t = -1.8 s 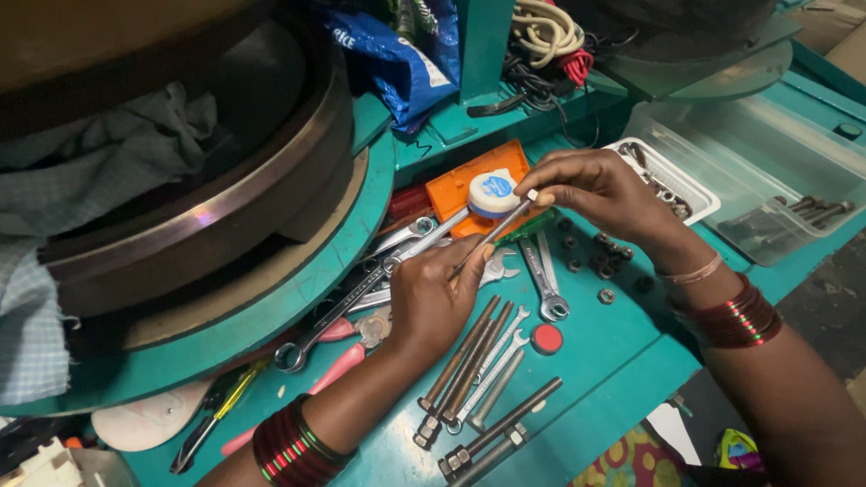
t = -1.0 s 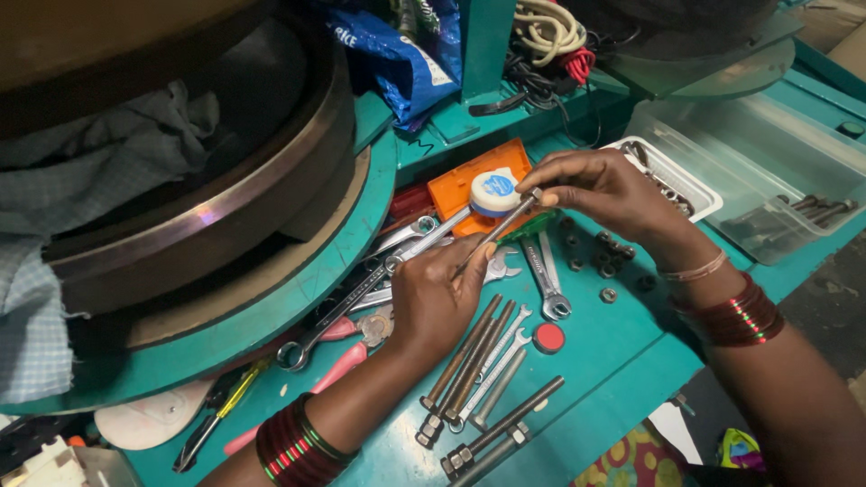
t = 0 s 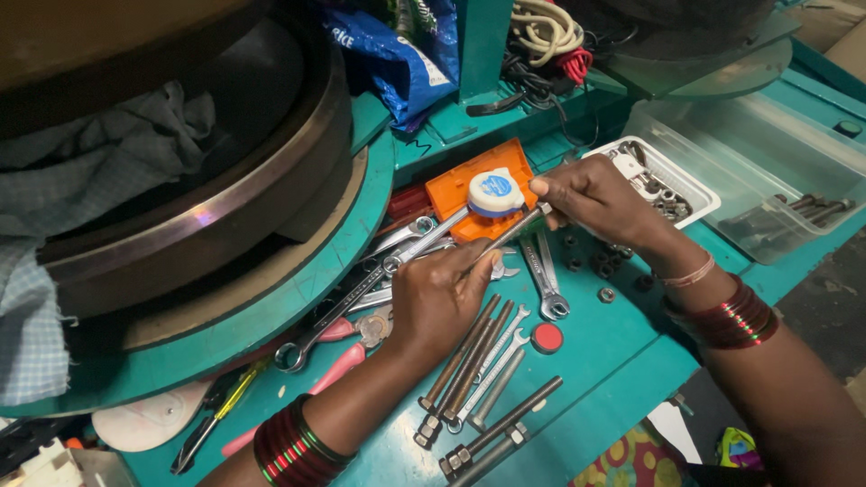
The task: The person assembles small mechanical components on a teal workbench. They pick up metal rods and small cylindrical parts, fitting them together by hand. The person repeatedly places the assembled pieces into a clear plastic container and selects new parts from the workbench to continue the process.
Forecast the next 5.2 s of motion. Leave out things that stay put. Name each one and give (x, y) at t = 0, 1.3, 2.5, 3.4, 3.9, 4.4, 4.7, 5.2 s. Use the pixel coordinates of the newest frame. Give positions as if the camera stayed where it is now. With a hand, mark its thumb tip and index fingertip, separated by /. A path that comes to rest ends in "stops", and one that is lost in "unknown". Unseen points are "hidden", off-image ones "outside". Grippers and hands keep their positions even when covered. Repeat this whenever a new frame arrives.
steel hex nut: (544, 208) (527, 196) (526, 201) (523, 203) (522, 204) (522, 208) (515, 209) (510, 214)
right hand: (539, 185)/(558, 222) (557, 182)/(539, 185) (546, 182)/(540, 215) (540, 183)/(533, 216) (547, 194)/(527, 195) (549, 199)/(525, 183) (538, 192)/(532, 217) (534, 196)/(533, 221)

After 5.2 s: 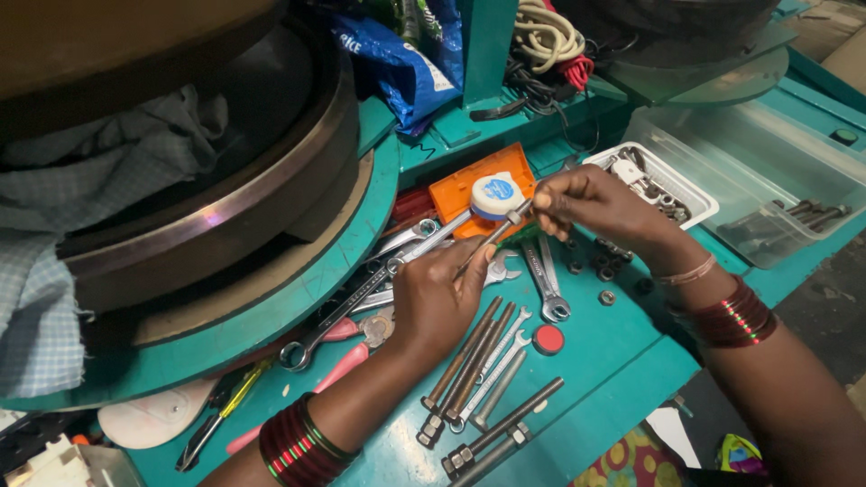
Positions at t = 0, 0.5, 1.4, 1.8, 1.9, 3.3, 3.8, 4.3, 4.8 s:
long steel bolt: (492, 237) (493, 236) (500, 246) (495, 243) (497, 243) (492, 256) stops
steel hex nut: (513, 218) (508, 223) (514, 235) (502, 236) (503, 238) (495, 254) stops
left hand: (490, 250)/(486, 239) (490, 248)/(484, 240) (498, 258)/(494, 251) (492, 254)/(488, 245) (495, 255)/(489, 246) (503, 263)/(474, 241) (494, 249)/(474, 228) (477, 243)/(468, 224) (480, 243)/(468, 221)
right hand: (537, 200)/(535, 224) (533, 206)/(520, 226) (533, 228)/(509, 226) (529, 221)/(506, 206) (529, 235)/(499, 217) (524, 238)/(518, 233) stops

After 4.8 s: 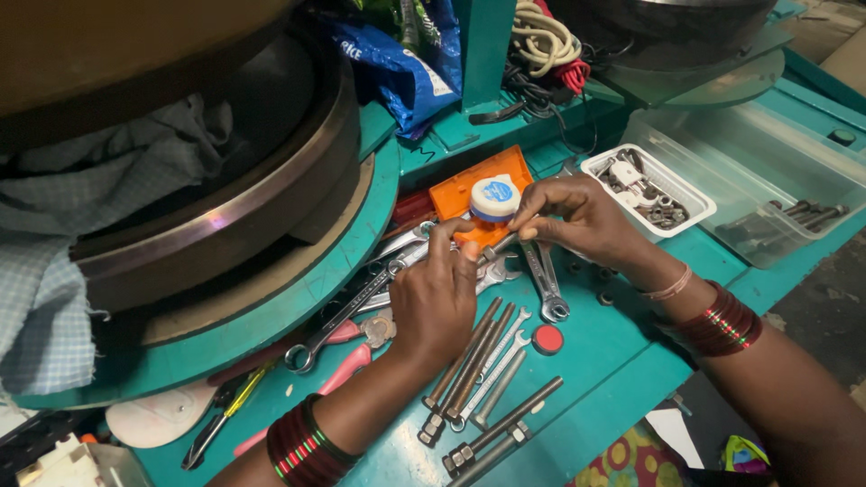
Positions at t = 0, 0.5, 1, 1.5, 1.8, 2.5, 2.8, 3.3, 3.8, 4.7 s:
left hand: (479, 243)/(467, 222) (501, 263)/(467, 226) (508, 270)/(467, 227) (497, 267)/(480, 234) (495, 264)/(469, 230) (468, 243)/(469, 229) (471, 250)/(473, 232) (465, 246)/(468, 231) (469, 240)/(468, 228) (486, 258)/(466, 231)
right hand: (524, 235)/(519, 228) (527, 230)/(518, 225) (525, 229)/(517, 226) (523, 229)/(517, 228) (520, 225)/(518, 225) (527, 220)/(522, 223) (527, 216)/(523, 219) (526, 219)/(520, 220) (529, 216)/(521, 217) (530, 213)/(527, 216)

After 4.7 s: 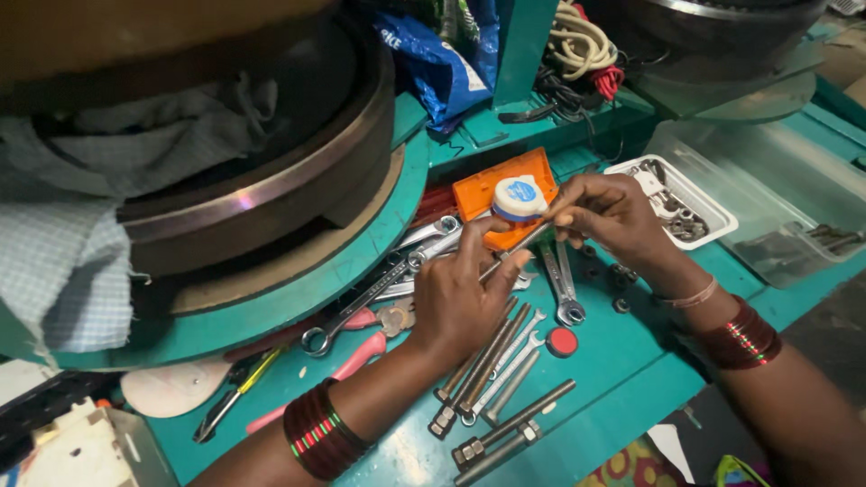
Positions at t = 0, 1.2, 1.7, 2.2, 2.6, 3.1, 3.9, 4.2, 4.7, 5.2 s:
long steel bolt: (514, 250) (516, 250) (526, 247) (525, 238) (527, 237) (534, 235) (547, 211) (549, 211) (552, 209) (555, 205)
steel hex nut: (502, 258) (505, 261) (513, 256) (509, 247) (513, 249) (517, 252) (523, 227) (524, 225) (527, 227) (532, 230)
left hand: (518, 255)/(499, 227) (525, 257)/(498, 224) (526, 260)/(507, 241) (521, 253)/(502, 241) (519, 251)/(498, 229) (508, 248)/(511, 247) (511, 244)/(505, 236) (507, 244)/(502, 233) (510, 253)/(511, 244) (517, 260)/(522, 245)
right hand: (560, 215)/(556, 218) (563, 211)/(556, 214) (576, 197)/(570, 199) (578, 194)/(572, 198) (582, 192)/(573, 195) (587, 186)/(575, 190) (539, 221)/(525, 215) (543, 220)/(528, 213) (542, 221)/(530, 213) (547, 215)/(539, 208)

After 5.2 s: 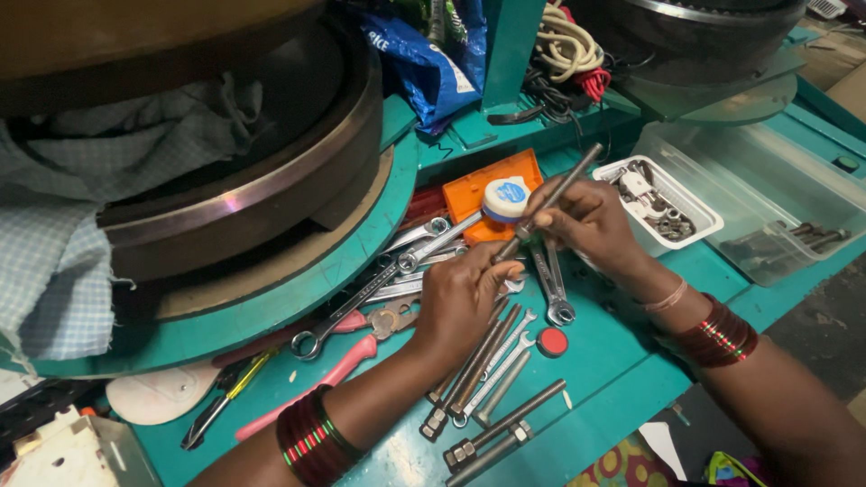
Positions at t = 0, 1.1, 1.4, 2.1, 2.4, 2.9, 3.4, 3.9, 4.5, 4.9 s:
steel hex nut: (522, 233) (505, 232) (509, 233) (507, 241) (508, 243) (504, 247) (497, 249) stops
left hand: (508, 262)/(512, 247) (502, 260)/(494, 236) (504, 264)/(496, 237) (513, 262)/(485, 253) (514, 266)/(487, 256) (513, 265)/(483, 255) (508, 262)/(479, 247) stops
right hand: (536, 217)/(529, 210) (532, 218)/(522, 208) (539, 218)/(518, 200) (532, 217)/(521, 210) (539, 220)/(515, 205) (538, 220)/(519, 211) (539, 223)/(507, 207) stops

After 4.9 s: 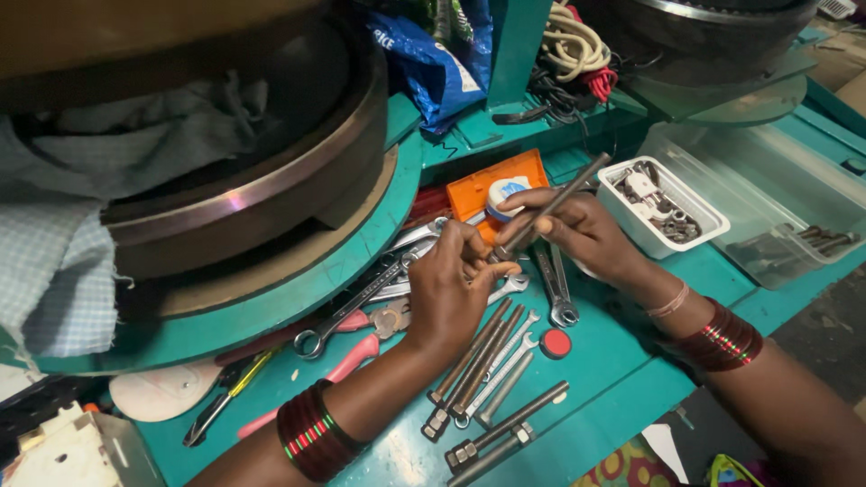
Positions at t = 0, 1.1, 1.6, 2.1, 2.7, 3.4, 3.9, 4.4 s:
long steel bolt: (549, 207) (554, 211) (554, 210) (557, 211) (555, 214) (555, 213) (559, 212) (592, 170)
steel hex nut: (501, 253) (507, 257) (504, 258) (506, 256) (504, 259) (507, 257) (519, 256) (564, 231)
left hand: (506, 261)/(476, 246) (528, 275)/(485, 249) (524, 273)/(482, 249) (522, 271)/(483, 248) (517, 273)/(486, 249) (520, 271)/(493, 247) (526, 271)/(502, 251) (524, 262)/(502, 245)
right hand: (541, 225)/(508, 207) (520, 264)/(510, 226) (520, 262)/(505, 224) (521, 264)/(504, 219) (518, 265)/(505, 236) (517, 264)/(511, 240) (528, 244)/(509, 224) (577, 188)/(565, 179)

